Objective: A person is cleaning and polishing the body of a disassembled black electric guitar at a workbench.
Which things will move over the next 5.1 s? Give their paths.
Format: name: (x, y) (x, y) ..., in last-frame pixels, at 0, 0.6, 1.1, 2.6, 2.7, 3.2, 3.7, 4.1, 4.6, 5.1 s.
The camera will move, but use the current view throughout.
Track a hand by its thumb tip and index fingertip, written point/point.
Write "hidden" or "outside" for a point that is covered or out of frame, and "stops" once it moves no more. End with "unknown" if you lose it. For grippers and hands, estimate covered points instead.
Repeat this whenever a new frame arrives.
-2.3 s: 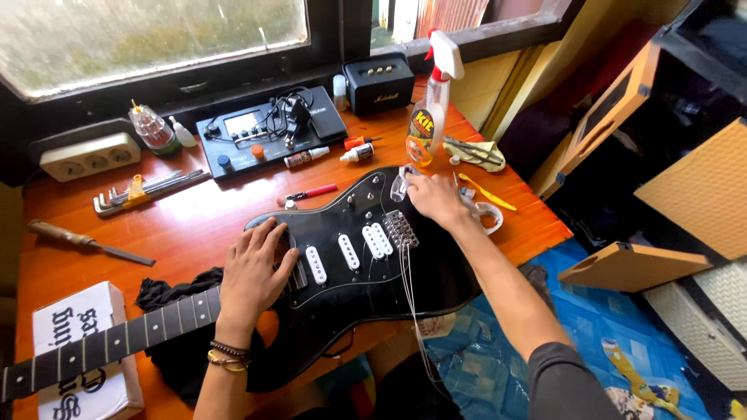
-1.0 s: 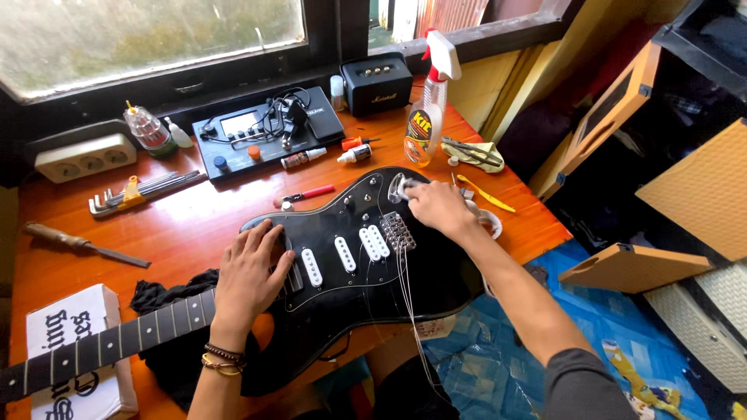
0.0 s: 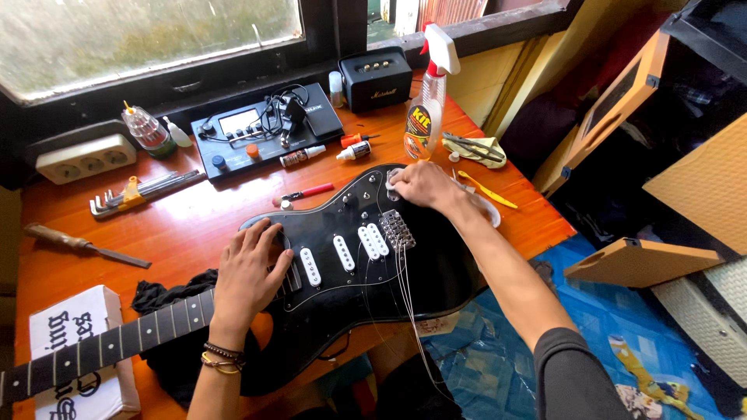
white polishing cloth: (476, 205) (470, 204) (473, 201) (469, 206) (469, 206) (440, 202) (441, 207) (436, 200) (455, 209) (514, 179)
right hand: (396, 187)/(391, 188) (399, 204)/(389, 203) (408, 193)/(397, 191) (407, 191)/(399, 187) (406, 192)/(395, 188) (428, 179)/(419, 176) (397, 183)/(399, 190) (430, 175)/(413, 175) (445, 186)/(444, 182) (582, 144)/(572, 110)

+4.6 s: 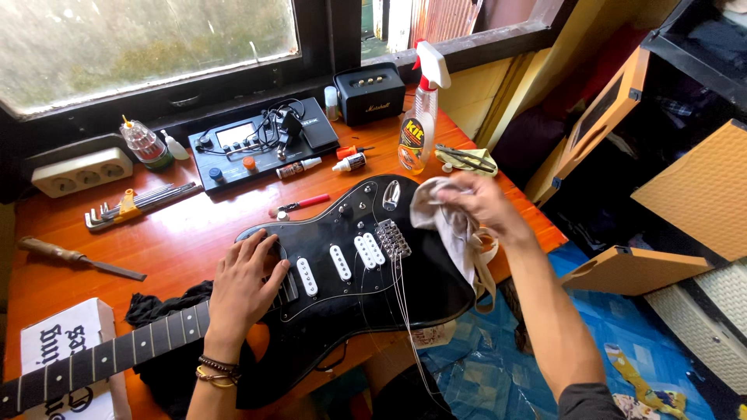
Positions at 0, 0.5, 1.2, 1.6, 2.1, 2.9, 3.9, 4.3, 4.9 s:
white polishing cloth: (449, 222) (505, 192) (468, 243) (462, 232) (468, 224) (467, 214) (472, 234) (473, 228) (463, 228)
right hand: (440, 199)/(438, 195) (569, 158)/(558, 126) (402, 215)/(390, 213) (393, 214)/(385, 210) (403, 210)/(389, 207) (405, 207)/(391, 203) (408, 214)/(399, 210) (410, 207)/(399, 205) (399, 204)/(394, 206)

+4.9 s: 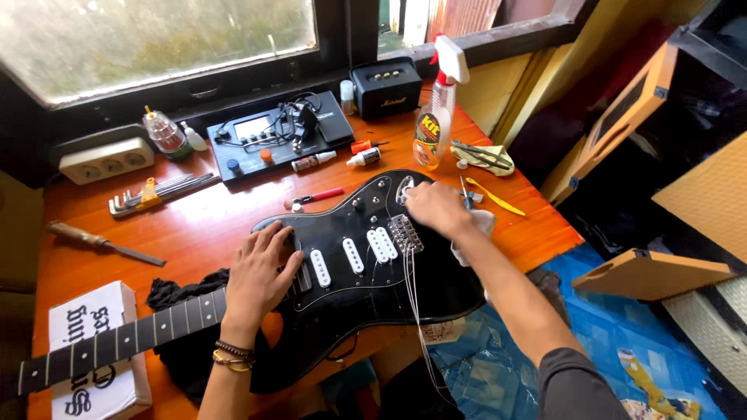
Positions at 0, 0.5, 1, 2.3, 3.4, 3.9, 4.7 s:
white polishing cloth: (476, 224) (463, 239) (472, 214) (479, 217) (482, 226) (463, 263) (464, 279)
bunch of loose guitar strings: (416, 308) (416, 308) (416, 308) (416, 308) (416, 308) (416, 308) (394, 278)
left hand: (300, 254)/(289, 229) (300, 255)/(290, 230) (300, 254)/(291, 230) (299, 252)/(288, 228) (303, 255)/(291, 230) (299, 260)/(300, 239) (398, 307)/(364, 257)
right hand: (412, 198)/(407, 200) (412, 185)/(417, 192) (409, 202)/(399, 191) (409, 211)/(403, 204) (416, 209)/(409, 202) (449, 270)/(448, 251) (450, 286)/(454, 265)

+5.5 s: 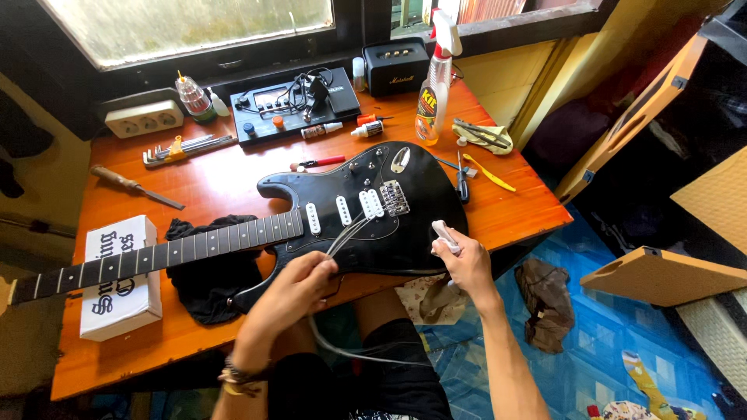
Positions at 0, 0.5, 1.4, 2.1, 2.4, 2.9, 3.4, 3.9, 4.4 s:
white polishing cloth: (447, 239) (446, 239) (443, 236) (443, 236) (443, 235) (442, 235) (411, 232) (393, 231) (391, 223)
bunch of loose guitar strings: (327, 257) (278, 188) (249, 54) (274, 87) (280, 109) (277, 129) stops
left hand: (328, 265)/(340, 270) (269, 193)/(277, 205) (210, 34)/(214, 44) (251, 90)/(258, 83) (259, 113)/(263, 111) (264, 131)/(262, 129) (247, 156)/(245, 117) (277, 229)/(266, 191) (287, 235)/(273, 202)
right hand: (433, 245)/(440, 228) (432, 243)/(438, 228) (432, 238)/(436, 232) (431, 236)/(437, 229) (431, 233)/(436, 227) (430, 235)/(438, 227) (397, 240)/(400, 224) (369, 239)/(385, 228) (375, 237)/(382, 223)

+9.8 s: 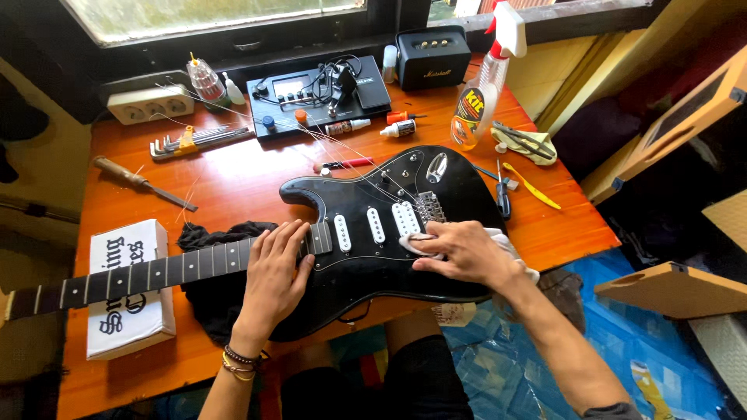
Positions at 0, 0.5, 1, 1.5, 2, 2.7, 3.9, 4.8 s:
white polishing cloth: (423, 243) (425, 240) (427, 241) (495, 244) (502, 241) (504, 246) (548, 222) (547, 227)
Kit spray bottle: (479, 99) (479, 99) (479, 99) (479, 99) (479, 99) (479, 99) (479, 99) (552, 107)
left hand: (314, 256)/(310, 224) (311, 255)/(306, 223) (312, 257)/(308, 225) (314, 257)/(310, 224) (314, 257)/(309, 222) (313, 257)/(308, 224) (393, 299)/(394, 255) (344, 316)/(329, 271)
right hand: (415, 267)/(414, 253) (416, 262)/(415, 249) (418, 264)/(417, 248) (415, 263)/(412, 250) (421, 257)/(418, 249) (414, 258)/(413, 250) (498, 165)/(512, 167) (550, 60)/(558, 53)

